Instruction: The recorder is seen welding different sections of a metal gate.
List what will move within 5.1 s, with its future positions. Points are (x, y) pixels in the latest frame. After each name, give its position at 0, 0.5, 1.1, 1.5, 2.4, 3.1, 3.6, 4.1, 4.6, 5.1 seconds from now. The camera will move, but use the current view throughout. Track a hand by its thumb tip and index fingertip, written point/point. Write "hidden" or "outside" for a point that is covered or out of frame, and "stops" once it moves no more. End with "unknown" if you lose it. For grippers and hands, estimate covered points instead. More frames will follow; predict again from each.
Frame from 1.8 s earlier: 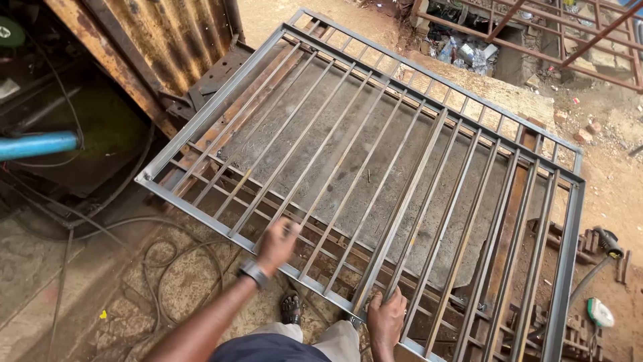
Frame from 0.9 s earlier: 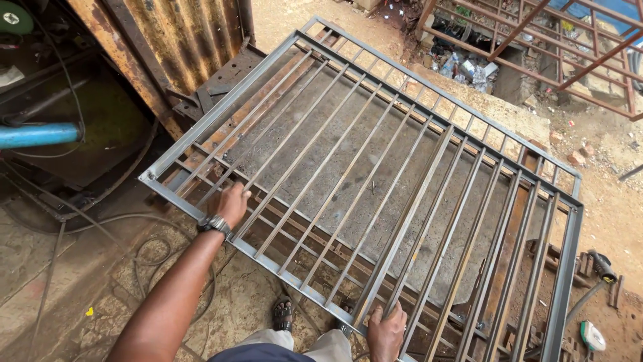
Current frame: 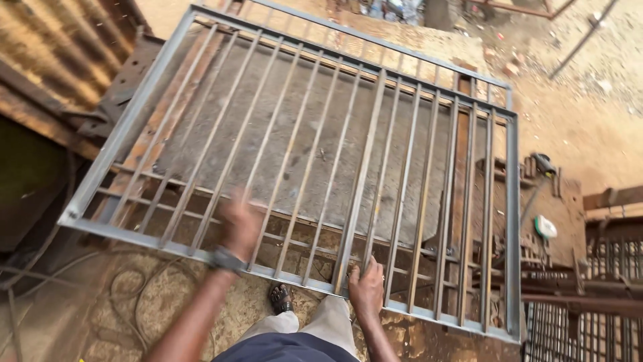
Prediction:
square steel bar: (360, 176) (358, 174) (239, 140) (199, 134) (193, 126) (189, 126) stops
square steel bar: (363, 177) (363, 177) (363, 177) (363, 177) (363, 177) (363, 177) (361, 177) (356, 179) (267, 145) (177, 126)
left hand: (241, 207)/(238, 191) (343, 248)/(335, 246) (223, 210)/(222, 213) (180, 201)/(175, 201) (156, 196)/(156, 194) (167, 200)/(151, 193) (346, 255)/(336, 250) (341, 247)/(334, 246) (258, 218)/(258, 224) (166, 185)/(164, 187)

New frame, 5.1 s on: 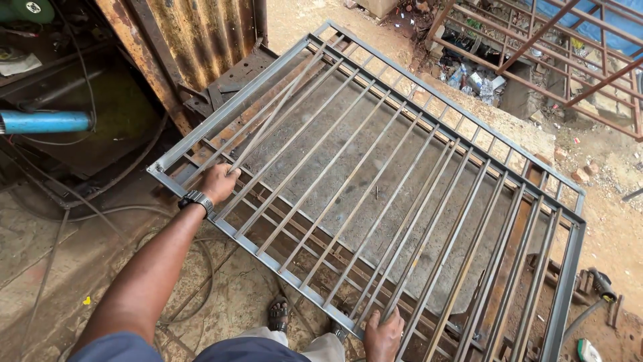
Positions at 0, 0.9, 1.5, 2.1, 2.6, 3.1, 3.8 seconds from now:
square steel bar: (266, 126) (246, 111) (251, 114) (258, 118) stops
square steel bar: (412, 231) (412, 231) (412, 231) (409, 232) (402, 228) stops
left hand: (240, 171)/(236, 172) (208, 160)/(204, 159) (206, 153)/(204, 157) (384, 301)/(371, 291) (374, 297)/(364, 291) (369, 290)/(366, 280) (388, 261)/(385, 259)
right hand: (377, 313)/(397, 307) (379, 316)/(399, 309) (378, 316)/(399, 311) (377, 311)/(405, 310) (360, 318)/(362, 316) (354, 313)/(363, 310) (350, 310)/(360, 314)

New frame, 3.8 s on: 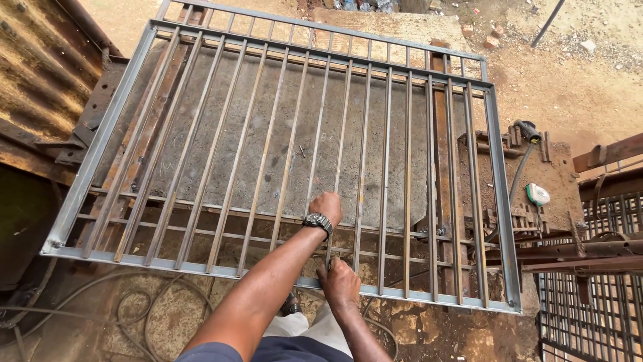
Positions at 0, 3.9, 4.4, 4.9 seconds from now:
welding electrode holder with rod: (528, 132) outside hidden hidden
right hand: (321, 268)/(332, 267) outside unknown

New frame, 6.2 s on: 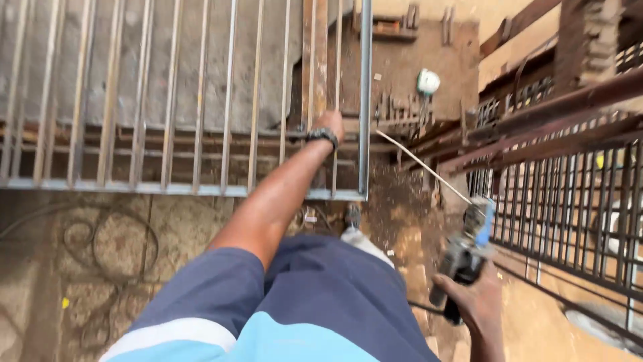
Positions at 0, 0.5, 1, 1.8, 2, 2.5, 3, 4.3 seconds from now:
welding electrode holder with rod: (466, 256) (435, 225) (466, 235) (503, 216) (496, 210) (492, 206) (488, 206) (486, 196)
right hand: (438, 277)/(461, 257) (407, 265)/(444, 219) (439, 282)/(465, 241) (500, 248)/(506, 213) (496, 244)/(503, 212) (494, 239)/(502, 206) (492, 242)/(496, 203) (489, 226)/(489, 199)

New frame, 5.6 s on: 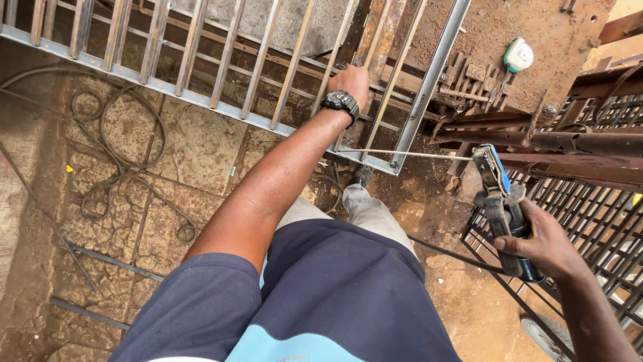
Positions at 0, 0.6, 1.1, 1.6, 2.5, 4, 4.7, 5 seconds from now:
welding electrode holder with rod: (502, 209) (502, 205) (503, 197) (507, 186) (501, 195) (464, 181) stops
left hand: (357, 82)/(355, 88) (360, 85)/(356, 85) (356, 80)/(356, 82) (357, 78)/(357, 80) (342, 68)/(330, 67) (320, 88)/(322, 88) stops
right hand: (497, 242)/(507, 206) (494, 239)/(501, 205) (498, 224)/(507, 191) (510, 205)/(501, 189) (497, 225)/(497, 193) (457, 212)/(468, 177) (457, 213)/(466, 179) (460, 207)/(466, 177)

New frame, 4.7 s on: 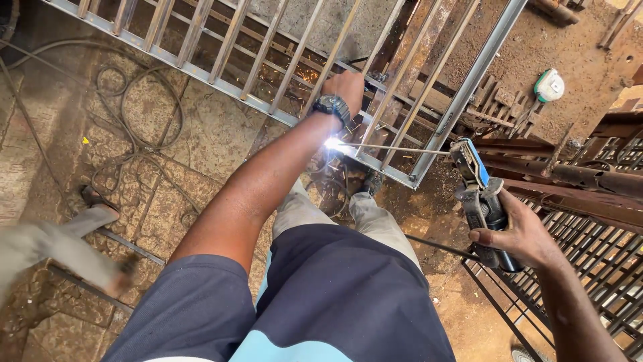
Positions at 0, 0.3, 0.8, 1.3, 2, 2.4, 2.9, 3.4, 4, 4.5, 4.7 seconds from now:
welding electrode holder with rod: (482, 203) (483, 203) (488, 204) (469, 202) (445, 182) (443, 180) (444, 180) (444, 181) (449, 204) (410, 229) (402, 227)
left hand: (351, 88)/(352, 90) (351, 89)/(352, 91) (351, 88)/(351, 91) (326, 79)/(319, 70) (323, 71)/(325, 67) (322, 73)/(324, 69) (323, 71)/(323, 68) (323, 71)/(325, 67) (327, 81)/(325, 72) (304, 69)/(294, 57) (305, 67)/(301, 61)
right hand: (475, 233)/(485, 201) (478, 227)/(486, 198) (483, 228)/(488, 194) (460, 228)/(478, 189) (433, 211)/(449, 169) (436, 209)/(447, 169) (438, 208)/(444, 176) (440, 206)/(446, 179) (435, 227)/(454, 188) (385, 247)/(420, 223) (377, 246)/(408, 221)

